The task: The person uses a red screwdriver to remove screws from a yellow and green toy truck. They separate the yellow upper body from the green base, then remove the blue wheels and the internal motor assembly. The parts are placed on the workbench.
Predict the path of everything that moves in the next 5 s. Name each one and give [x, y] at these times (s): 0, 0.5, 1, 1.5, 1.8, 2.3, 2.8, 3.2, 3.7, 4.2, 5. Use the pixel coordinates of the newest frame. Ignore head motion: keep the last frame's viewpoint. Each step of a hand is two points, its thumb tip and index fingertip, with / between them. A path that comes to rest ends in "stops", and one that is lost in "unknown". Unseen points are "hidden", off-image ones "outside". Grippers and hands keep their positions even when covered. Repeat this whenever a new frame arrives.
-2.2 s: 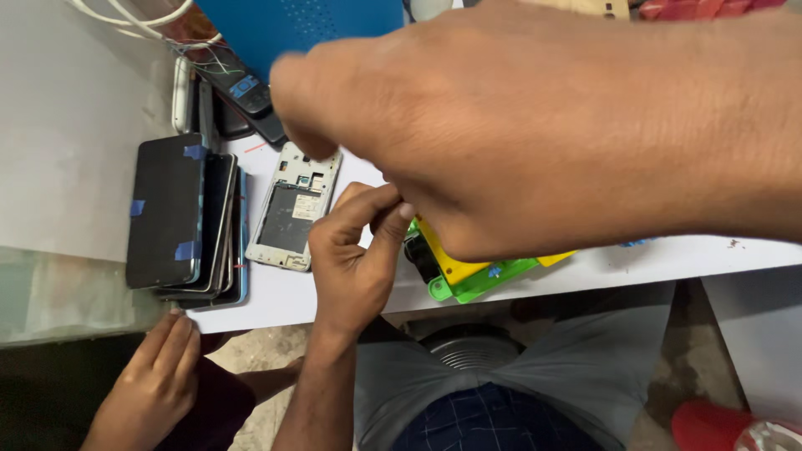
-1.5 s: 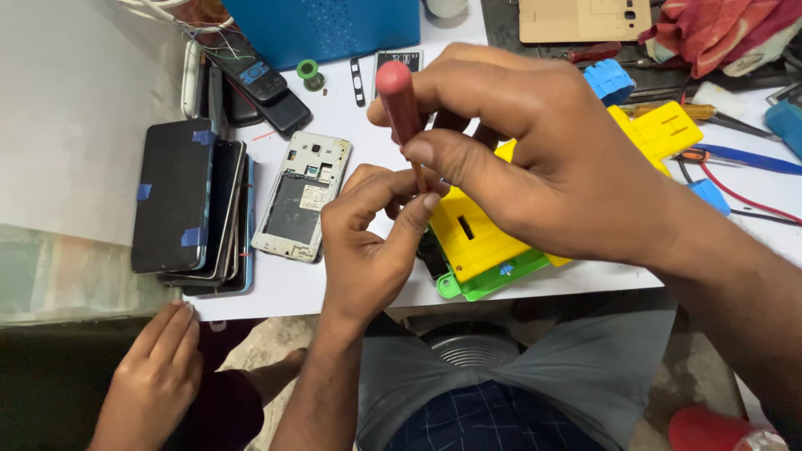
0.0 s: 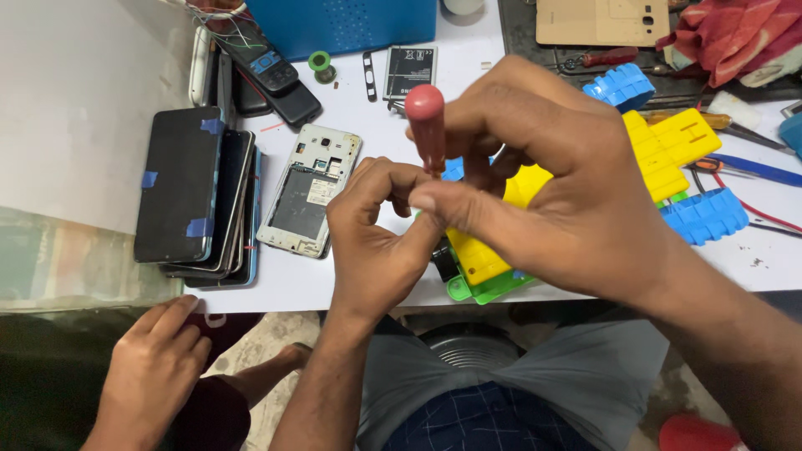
red screwdriver: [431, 148] [426, 158] [430, 150] [459, 148] [466, 154] [610, 251] [568, 325] [532, 338] [522, 377] [522, 389] [540, 359]
yellow and green toy truck with blue wheels: [570, 200] [570, 200] [570, 200] [557, 198] [553, 202] [544, 212] [536, 214] stops
left hand: [451, 197]/[434, 189] [446, 208]/[435, 193] [443, 212]/[432, 196] [474, 270]/[409, 179] [484, 296]/[419, 209] [477, 299]/[429, 216] [471, 314]/[425, 224] [470, 317]/[422, 225] stops
right hand: [431, 193]/[424, 122] [440, 202]/[432, 133] [439, 192]/[443, 172] [444, 199]/[438, 182] [453, 196]/[426, 172] [607, 258]/[601, 235] [592, 334]/[595, 313] [563, 381]/[559, 336] [510, 372]/[490, 352] [494, 386]/[500, 344] [489, 344]/[478, 330]

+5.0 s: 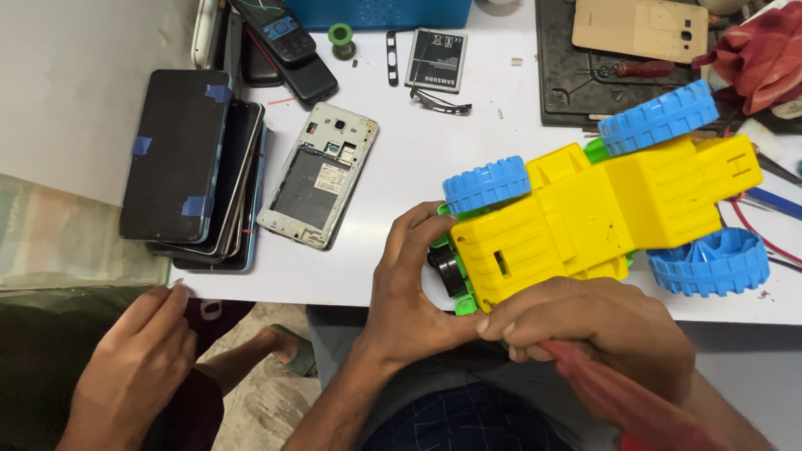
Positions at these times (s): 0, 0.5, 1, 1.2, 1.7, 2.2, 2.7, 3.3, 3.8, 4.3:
red screwdriver: [579, 367] [575, 372] [562, 379] [577, 367] [572, 372] [564, 380] [567, 370] [608, 72] [439, 208] [417, 238]
left hand: [499, 316]/[454, 215] [497, 313]/[453, 216] [497, 309]/[453, 215] [499, 311]/[453, 215] [500, 309]/[451, 214] [498, 308]/[450, 213] [501, 308]/[450, 211] [492, 316]/[433, 191] [494, 318]/[426, 181] [497, 318]/[440, 189]
right hand: [524, 346]/[515, 331] [522, 345]/[511, 328] [514, 345]/[509, 324] [526, 340]/[515, 325] [517, 343]/[506, 321] [519, 350]/[507, 329] [518, 350]/[502, 318] [637, 149]/[621, 151] [507, 295]/[503, 202] [506, 296]/[473, 225]

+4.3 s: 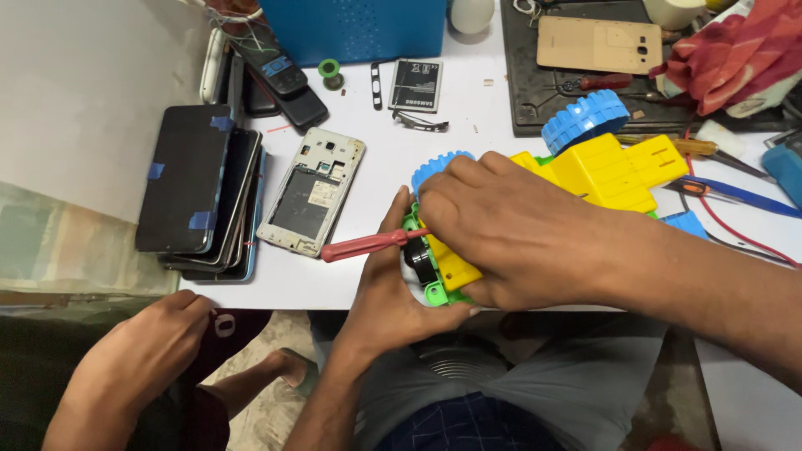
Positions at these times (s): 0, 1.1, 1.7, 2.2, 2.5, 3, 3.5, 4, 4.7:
red screwdriver: [391, 239] [741, 145] [704, 229] [731, 331] [666, 350] [617, 325] [697, 364] [663, 392] [654, 326]
yellow and green toy truck with blue wheels: [545, 210] [523, 207] [519, 202] [513, 202] [508, 204] stops
left hand: [473, 314]/[415, 196] [398, 232]/[347, 178] [467, 277]/[402, 209] [526, 325]/[486, 251] [519, 328]/[486, 260] [518, 332]/[488, 261] [513, 325]/[478, 266] [515, 331]/[484, 265] [521, 332]/[488, 257]
right hand: [478, 291]/[439, 224] [703, 177]/[684, 173] [692, 260]/[640, 261] [778, 310]/[758, 318] [734, 335]/[706, 333] [689, 333]/[646, 316] [758, 342]/[751, 319] [714, 369]/[707, 342] [553, 328]/[572, 296]

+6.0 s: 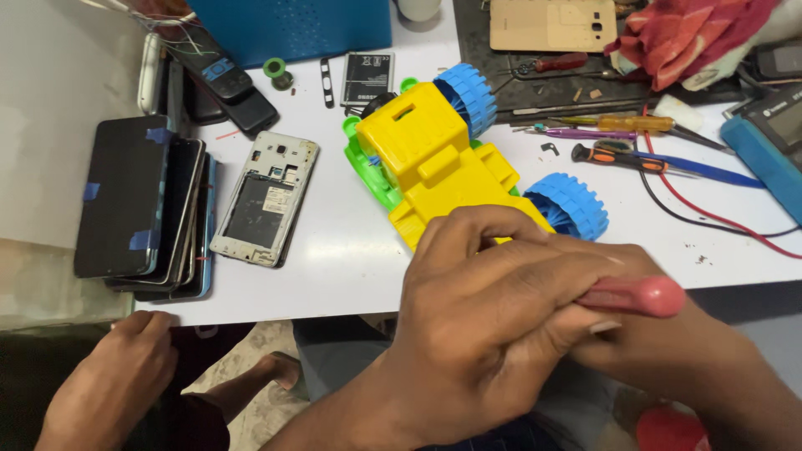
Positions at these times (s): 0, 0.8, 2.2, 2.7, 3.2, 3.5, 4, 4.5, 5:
red screwdriver: [599, 296] [593, 294] hidden [539, 287] [625, 289] [622, 285] [593, 280] [647, 277] [594, 283]
yellow and green toy truck with blue wheels: [461, 200] [466, 183] [441, 197] [456, 191] [459, 185] [458, 183] stops
left hand: [605, 307]/[609, 268] [589, 315]/[583, 270] [564, 323]/[569, 266] [503, 298]/[522, 210] [511, 299]/[529, 204] [512, 294]/[529, 205] [513, 293]/[526, 206] [508, 296]/[522, 204] [520, 297]/[527, 210]
right hand: [533, 326]/[527, 295] [582, 323]/[611, 237] [681, 293]/[668, 326] [729, 352]/[669, 354] [720, 292]/[660, 262] [709, 276]/[632, 282] [713, 265]/[613, 254] [758, 205]/[626, 298] [719, 210]/[589, 318]

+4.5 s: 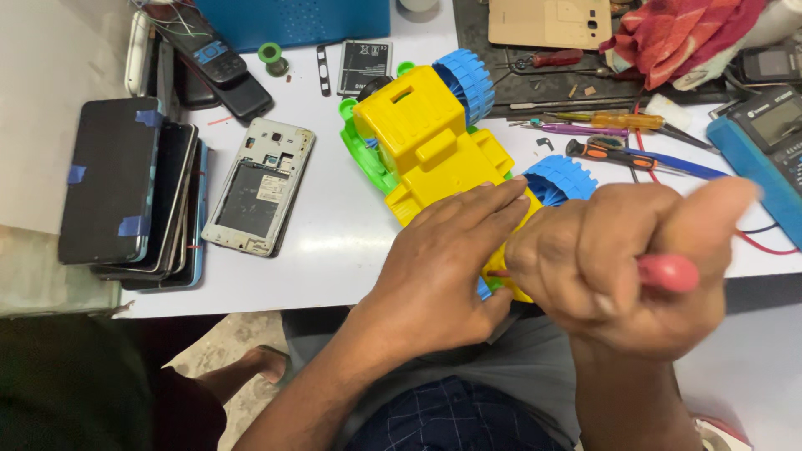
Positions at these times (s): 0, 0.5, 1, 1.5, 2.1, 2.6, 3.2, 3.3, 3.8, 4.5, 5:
red screwdriver: [644, 271] [593, 276] [603, 262] [589, 273] [582, 280] [575, 270] [576, 261] [574, 271] [576, 265] [581, 271] [585, 272]
left hand: [504, 290]/[521, 200] [517, 290]/[526, 205] [506, 291]/[510, 265] [512, 273]/[518, 257] [511, 279]/[512, 255] [514, 274]/[503, 257] [512, 273]/[510, 257] [509, 274]/[504, 258] [510, 276]/[514, 250] [519, 276]/[503, 260] [520, 276]/[495, 258]
right hand: [750, 204]/[623, 291] [714, 208]/[586, 310] [734, 224]/[584, 301] [537, 300]/[570, 251] [530, 268]/[536, 253] [516, 265]/[537, 252] [526, 269]/[536, 245] [506, 275]/[544, 253] [522, 260]/[511, 238] [526, 263]/[526, 239] [513, 264]/[533, 242]

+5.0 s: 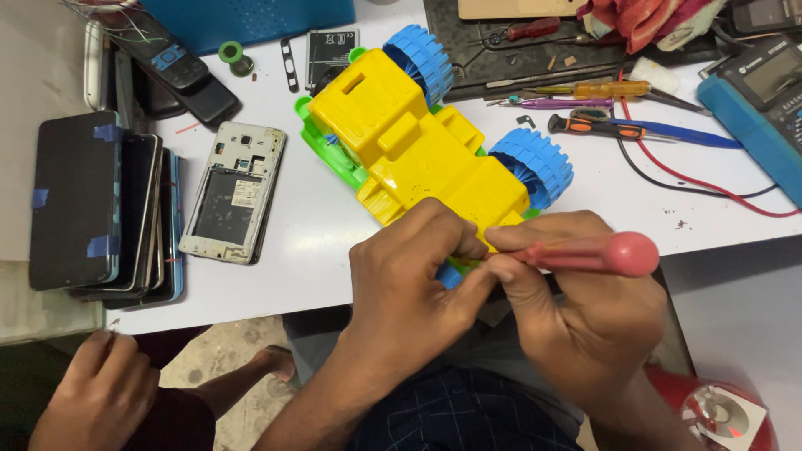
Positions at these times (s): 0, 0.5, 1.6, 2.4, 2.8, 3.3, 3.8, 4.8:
red screwdriver: [564, 256] [687, 220] [593, 248] [605, 220] [632, 259] [674, 233] [654, 228] [645, 247]
left hand: [499, 264]/[472, 247] [458, 269]/[456, 203] [480, 311]/[450, 224] [480, 308]/[451, 219] [474, 310]/[448, 221] [474, 309]/[449, 222] [476, 307]/[450, 222] [501, 304]/[485, 227]
right hand: [488, 253]/[508, 228] [690, 222]/[686, 211] [518, 234]/[540, 232] [660, 234]/[578, 179] [674, 216]/[659, 240] [666, 214]/[646, 267] [722, 177]/[623, 246] [699, 171]/[629, 265]

